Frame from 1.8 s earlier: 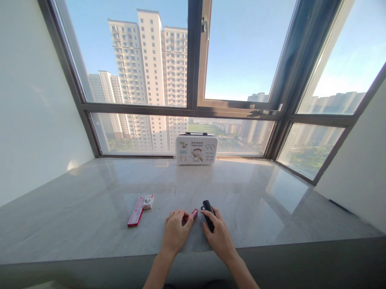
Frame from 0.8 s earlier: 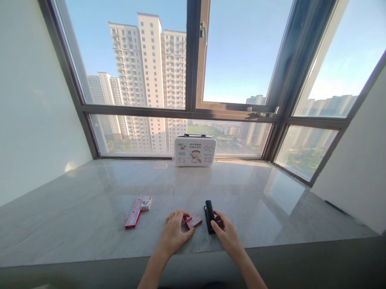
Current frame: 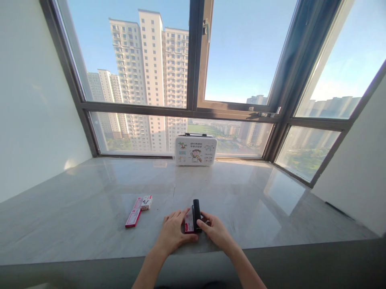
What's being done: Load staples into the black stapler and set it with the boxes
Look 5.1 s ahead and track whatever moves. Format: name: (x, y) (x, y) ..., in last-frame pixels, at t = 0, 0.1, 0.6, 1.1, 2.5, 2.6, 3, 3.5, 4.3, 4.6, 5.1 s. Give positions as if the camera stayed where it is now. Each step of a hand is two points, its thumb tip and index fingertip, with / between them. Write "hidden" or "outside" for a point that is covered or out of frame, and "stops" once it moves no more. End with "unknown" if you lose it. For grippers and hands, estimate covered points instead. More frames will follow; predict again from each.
black stapler: (197, 216) (197, 217) (196, 216) (198, 213) (198, 215) (198, 215) (197, 214) (197, 216) (195, 215) (221, 210) (250, 209)
pink staple box: (189, 223) (189, 228) (189, 228) (189, 228) (189, 228) (189, 228) (189, 228) (189, 228) (188, 232) (216, 224) (243, 217)
pink staple box: (133, 218) (133, 218) (157, 227) (190, 219) hidden hidden (189, 227) (189, 227) (188, 228) (216, 221) (244, 215)
pink staple box: (138, 204) (138, 204) (138, 204) (138, 204) (191, 218) (191, 218) (189, 219) (189, 219) (188, 221) (216, 214) (244, 211)
small white printed box: (147, 202) (147, 202) (147, 202) (147, 202) (147, 202) (147, 202) (147, 202) (152, 204) (187, 207) (212, 203) (237, 202)
left hand: (195, 231)/(189, 211) (175, 218)/(174, 205) (160, 234)/(160, 226) (194, 229)/(192, 204) (199, 233)/(194, 213) (199, 234)/(194, 212) (180, 211)/(181, 222) (152, 197)/(152, 207) (187, 205)/(182, 221) (213, 203)/(208, 219) (221, 191)/(222, 204)
right hand: (198, 220)/(197, 212) (200, 217)/(201, 208) (197, 221)/(201, 210) (196, 225)/(197, 216) (194, 230)/(194, 221) (194, 229)/(194, 221) (194, 232)/(195, 222) (194, 235)/(198, 215) (192, 234)/(193, 223) (220, 227)/(219, 219) (260, 224)/(259, 215)

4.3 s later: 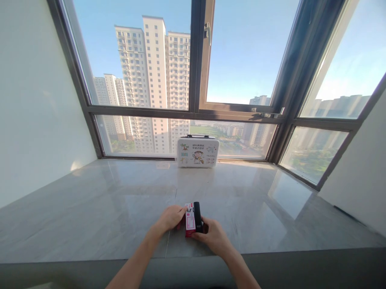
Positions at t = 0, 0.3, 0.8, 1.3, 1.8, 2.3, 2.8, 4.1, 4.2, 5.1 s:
black stapler: (198, 217) (224, 212) (254, 211) stops
pink staple box: (190, 234) (218, 226) (247, 221) stops
pink staple box: (190, 230) (218, 223) (248, 218) stops
pink staple box: (190, 222) (218, 217) (248, 214) stops
small white printed box: (189, 209) (215, 205) (241, 204) stops
left hand: (189, 206)/(184, 223) (216, 205)/(211, 221) (223, 193)/(224, 207) (190, 209)/(192, 202) (189, 217)/(186, 206) (190, 214)/(186, 203) (190, 214)/(186, 204) (192, 211)/(186, 201) (192, 210)/(187, 200) (194, 203)/(189, 194)
right hand: (194, 236)/(195, 225) (222, 229)/(222, 222) (265, 228)/(263, 218) (221, 227)/(223, 233) (215, 222)/(219, 210) unknown

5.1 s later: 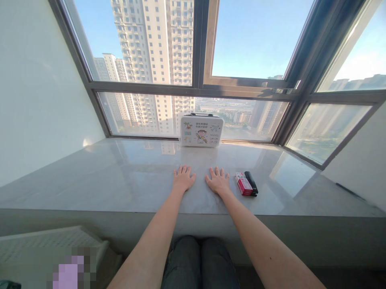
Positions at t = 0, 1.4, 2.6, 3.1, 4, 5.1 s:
black stapler: (252, 183) (252, 183) (225, 181) (217, 185) (217, 185) (216, 181)
pink staple box: (245, 190) (245, 190) (218, 186) (201, 181) (201, 181) (207, 184)
pink staple box: (245, 188) (245, 188) (218, 187) (193, 185) hidden (172, 189)
pink staple box: (246, 185) (246, 185) (218, 183) (195, 180) (182, 177) (181, 180)
small white printed box: (239, 177) (239, 177) (217, 174) (206, 173) stops
left hand: (195, 174)/(191, 167) (194, 187)/(190, 178) (197, 180)/(198, 180) (199, 183)/(195, 178) (185, 177)/(182, 176) (205, 194)/(204, 185)

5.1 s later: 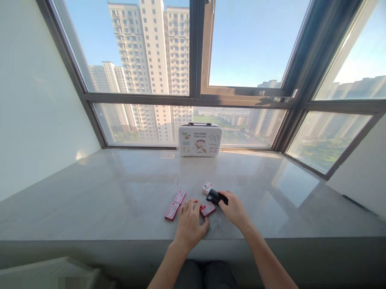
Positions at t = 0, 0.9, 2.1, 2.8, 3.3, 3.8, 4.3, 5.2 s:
black stapler: (217, 198) (222, 200) (222, 200) (222, 200) (222, 200) (222, 200) (222, 200) (208, 201)
pink staple box: (208, 210) (203, 217) (203, 213) (205, 213) (210, 212) (210, 212) (209, 212) (210, 216)
left hand: (206, 217)/(205, 206) (207, 225)/(203, 209) (204, 220)/(203, 209) (201, 217)/(200, 209) (202, 208)/(202, 212) (198, 209)/(196, 215) (203, 209)/(203, 211) (209, 221)/(210, 215)
right hand: (222, 200)/(218, 193) (242, 201)/(240, 203) (206, 202)/(206, 203) (215, 210)/(215, 211) (223, 207)/(230, 219) (220, 209)/(226, 220) (220, 211)/(226, 218) (203, 203)/(209, 198)

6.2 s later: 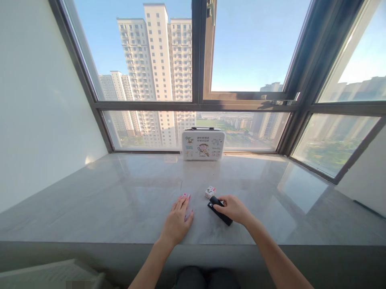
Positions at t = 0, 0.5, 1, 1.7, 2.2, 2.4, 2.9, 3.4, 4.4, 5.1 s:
black stapler: (220, 210) (226, 208) (179, 203) (173, 201) stops
pink staple box: (188, 214) hidden hidden hidden (165, 208) stops
pink staple box: (186, 198) (176, 196) (167, 194) (163, 192) stops
small white printed box: (210, 193) (211, 192) (173, 195) (168, 193) stops
left hand: (193, 212)/(191, 197) (211, 200)/(212, 191) (173, 205)/(176, 197) (163, 199)/(166, 194) (208, 206)/(205, 193) (207, 206)/(205, 194) (207, 207)/(204, 195) stops
right hand: (216, 206)/(219, 208) (226, 201)/(224, 208) (180, 202)/(178, 201) (174, 199)/(173, 202) (217, 205)/(218, 194) (219, 208)/(221, 195) (218, 208)/(221, 196) (218, 209)/(221, 197) (218, 211)/(223, 198) (218, 213)/(223, 199)

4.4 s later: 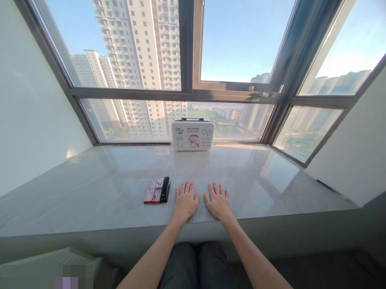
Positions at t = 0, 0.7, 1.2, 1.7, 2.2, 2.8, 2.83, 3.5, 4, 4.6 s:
black stapler: (165, 189) (165, 189) (165, 189) (193, 187) (204, 186) stops
pink staple box: (157, 196) (157, 196) (157, 196) (157, 196) (157, 196) (189, 203) (192, 204) (203, 199) (192, 200) (202, 201)
left hand: (198, 194)/(194, 184) (198, 194)/(194, 184) (197, 222)/(200, 207) (192, 207)/(192, 196) (193, 202)/(192, 191) (185, 207)/(188, 202) (188, 207)/(191, 202) (193, 204)/(192, 192) (193, 205)/(193, 193) (193, 197)/(191, 198)
right hand: (206, 195)/(211, 184) (206, 196)/(211, 185) (166, 192)/(176, 176) (191, 190)/(187, 181) (222, 175)/(218, 173) (200, 198)/(200, 202) (200, 198)/(200, 202) (210, 196)/(211, 200) (199, 198)/(197, 199) (208, 205)/(207, 198)

